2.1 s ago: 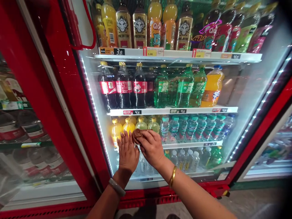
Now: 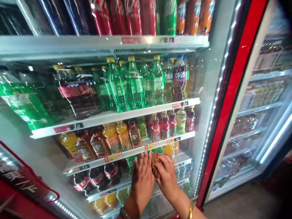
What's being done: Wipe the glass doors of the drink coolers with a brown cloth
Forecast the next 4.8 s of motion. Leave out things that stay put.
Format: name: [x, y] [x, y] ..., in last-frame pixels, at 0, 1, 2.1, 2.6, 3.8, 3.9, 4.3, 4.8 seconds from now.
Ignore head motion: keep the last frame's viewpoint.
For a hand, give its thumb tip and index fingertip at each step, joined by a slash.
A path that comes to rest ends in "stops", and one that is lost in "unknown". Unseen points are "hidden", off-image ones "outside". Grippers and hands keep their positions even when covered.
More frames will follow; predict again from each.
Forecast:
brown cloth: [156, 162] [177, 119] [202, 96] [220, 88] [257, 48] [265, 19] [261, 40] outside
left hand: [151, 169]/[151, 155] [171, 128]/[171, 112] [182, 119]/[183, 104] [204, 107]/[209, 91] [256, 67]/[256, 44] [267, 39]/[259, 15] [259, 64]/[277, 27] outside
right hand: [158, 165]/[154, 162] [181, 127]/[177, 121] [204, 106]/[205, 99] [223, 98]/[221, 93] [258, 59]/[257, 51] [263, 30]/[262, 23] [258, 57]/[258, 40] outside

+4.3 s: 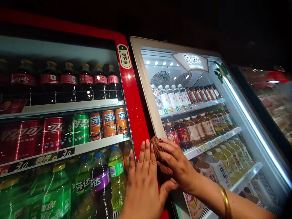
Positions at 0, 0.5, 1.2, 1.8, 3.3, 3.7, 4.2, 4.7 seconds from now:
brown cloth: [158, 151] [137, 61] [154, 79] [169, 84] hidden hidden hidden [202, 86]
left hand: [171, 176]/[158, 146] [147, 65]/[134, 59] [165, 85]/[149, 77] [177, 78]/[164, 73] [187, 87]/[177, 74] [187, 79]/[177, 70] [192, 77]/[185, 69] [202, 87]/[200, 78]
right hand: [161, 172]/[155, 152] [144, 59]/[142, 69] [155, 87]/[152, 78] [167, 92]/[166, 82] [167, 89]/[167, 77] [174, 88]/[170, 75] [182, 83]/[178, 72] [202, 87]/[197, 79]

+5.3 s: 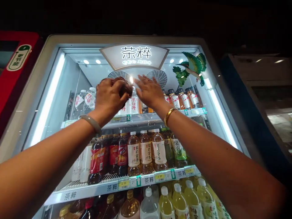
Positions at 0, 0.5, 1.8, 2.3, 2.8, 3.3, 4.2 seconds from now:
brown cloth: [124, 87] [126, 87] [141, 85] [142, 102] [155, 92] [159, 89] [168, 79]
left hand: [128, 91]/[127, 84] [130, 90]/[129, 83] [142, 86]/[140, 82] [143, 100]/[144, 97] [159, 96]/[157, 90] [161, 91]/[160, 86] [169, 81]/[166, 78]
right hand: [138, 88]/[134, 79] [140, 88]/[135, 79] [146, 88]/[140, 78] [147, 88]/[140, 80] [159, 86]/[152, 79] [159, 81]/[155, 78] [174, 86]/[169, 78]

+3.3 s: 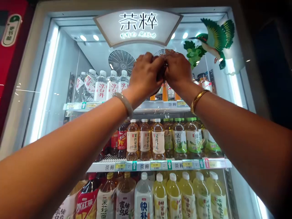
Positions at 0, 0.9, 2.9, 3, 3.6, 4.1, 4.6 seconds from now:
brown cloth: [161, 71] [174, 58] [224, 83] [224, 78] [231, 102] [238, 101] [233, 104]
left hand: [163, 73]/[163, 67] [175, 60]/[172, 56] [225, 79]/[227, 74] [227, 75]/[227, 71] [236, 96]/[240, 91] [244, 102]/[246, 98] [245, 109]/[247, 103]
right hand: [163, 61]/[158, 57] [182, 67]/[176, 57] [229, 69]/[219, 62] [234, 69]/[218, 66] [230, 77]/[223, 67] [237, 88]/[227, 78] [238, 91]/[228, 80]

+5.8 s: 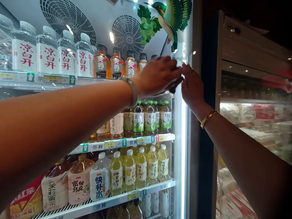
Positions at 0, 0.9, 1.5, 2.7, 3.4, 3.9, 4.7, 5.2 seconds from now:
brown cloth: [172, 85] [173, 78] [168, 92] [129, 80] [141, 87] [118, 89] [56, 65] [10, 50]
left hand: [176, 81]/[177, 78] [176, 79]/[177, 75] [177, 74]/[178, 53] [119, 75]/[123, 50] [93, 81]/[106, 63] [76, 83]/[75, 52] [30, 77]/[43, 53] [12, 82]/outside
right hand: [181, 79]/[177, 67] [183, 82]/[176, 68] [175, 76]/[175, 55] [126, 76]/[128, 67] [135, 83]/[137, 74] [110, 87]/[110, 78] [47, 59]/[53, 47] [0, 60]/[6, 42]

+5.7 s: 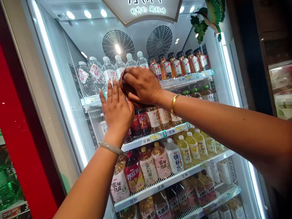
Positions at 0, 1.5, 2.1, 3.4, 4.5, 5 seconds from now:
brown cloth: [129, 88] [109, 123] [126, 126] [116, 121] [149, 118] [167, 108]
left hand: [131, 99]/[123, 81] [96, 125]/[83, 109] [100, 135]/[90, 118] [119, 138]/[114, 122] [145, 127]/[136, 112] [166, 119]/[158, 105]
right hand: [129, 89]/[126, 78] [97, 128]/[93, 119] [113, 125]/[108, 119] [117, 128]/[116, 118] [150, 126]/[147, 116] [167, 115]/[168, 106]

